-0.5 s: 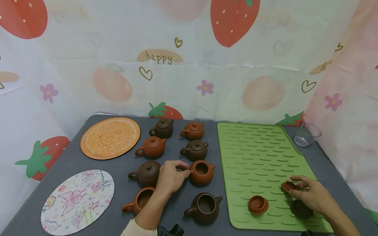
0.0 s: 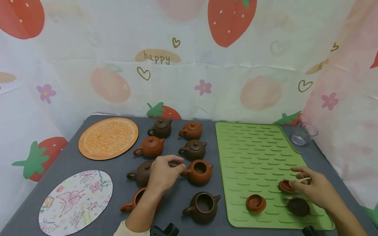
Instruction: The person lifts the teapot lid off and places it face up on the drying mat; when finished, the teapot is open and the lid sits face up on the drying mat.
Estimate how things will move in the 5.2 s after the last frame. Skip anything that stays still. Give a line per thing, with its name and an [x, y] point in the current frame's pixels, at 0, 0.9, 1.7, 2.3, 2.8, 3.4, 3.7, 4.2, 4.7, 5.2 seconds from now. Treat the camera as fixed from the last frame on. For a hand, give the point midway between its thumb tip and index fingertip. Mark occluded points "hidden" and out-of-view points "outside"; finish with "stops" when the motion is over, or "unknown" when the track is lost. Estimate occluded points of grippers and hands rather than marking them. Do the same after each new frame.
left hand: [183, 160] [150, 153] [134, 157] [136, 163] [138, 166] stops
right hand: [279, 170] [274, 159] [264, 154] [236, 144] [206, 141] [176, 147] [165, 149] [154, 155] [148, 160] [146, 164]

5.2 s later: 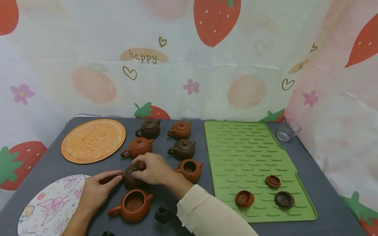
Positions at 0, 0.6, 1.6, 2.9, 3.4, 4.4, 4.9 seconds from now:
dark brown clay teapot lid: [135, 170] [134, 170] [144, 150] [197, 139] [218, 142] [233, 153] [235, 160]
right hand: [134, 166] [136, 162] [153, 149] [194, 136] [214, 140] [227, 149] [228, 155]

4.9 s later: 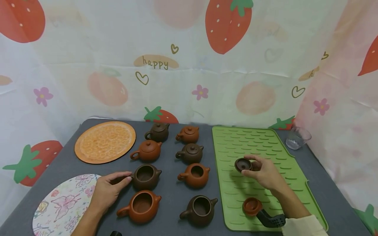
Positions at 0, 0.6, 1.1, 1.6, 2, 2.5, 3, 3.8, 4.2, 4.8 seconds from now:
dark brown clay teapot lid: [243, 165] [246, 173] [248, 176] [249, 176] [249, 176] stops
right hand: [236, 160] [239, 167] [241, 170] [240, 170] [240, 166] [243, 157] [238, 145] [214, 133] [204, 134] [195, 140]

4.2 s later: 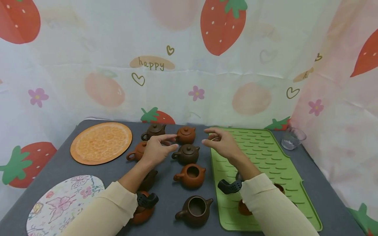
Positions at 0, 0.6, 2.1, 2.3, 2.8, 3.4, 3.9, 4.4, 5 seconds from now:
small dark brown clay teapot lid: [188, 149] [188, 149] [188, 148] [188, 146] [194, 139] [202, 135] [213, 132] [224, 130] [240, 132]
left hand: [176, 138] [179, 144] [178, 150] stops
right hand: [200, 135] [191, 141] [187, 144] [188, 142] [194, 140] [199, 131] [209, 128] [220, 127] [235, 130]

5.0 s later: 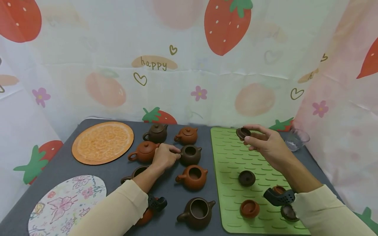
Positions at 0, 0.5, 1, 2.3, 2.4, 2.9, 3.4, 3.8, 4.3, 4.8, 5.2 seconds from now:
small dark brown clay teapot lid: [243, 134] [262, 137] [271, 144] [276, 161] [276, 162] [276, 169] [275, 170] [273, 171] stops
left hand: [179, 151] [179, 151] [179, 151] [180, 151] [180, 151] [179, 151] [180, 151] [179, 151] [179, 151] [179, 149] [177, 143]
right hand: [238, 132] [254, 136] [263, 141] [267, 157] [267, 158] [267, 164] [266, 165] [264, 166] [262, 167] [264, 162] [266, 157]

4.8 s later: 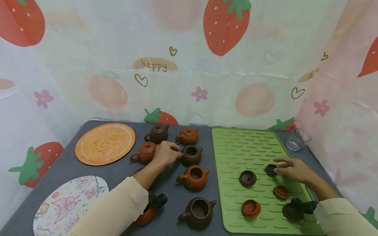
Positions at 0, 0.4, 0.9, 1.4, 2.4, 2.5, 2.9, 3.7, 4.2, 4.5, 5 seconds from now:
left hand: [180, 149] [178, 143] [176, 132] [172, 125] [139, 140] [139, 144] [139, 149] stops
right hand: [265, 161] [267, 157] [260, 146] [244, 137] [201, 128] [195, 129] [179, 131] [157, 136] [149, 140] [148, 141] [148, 144]

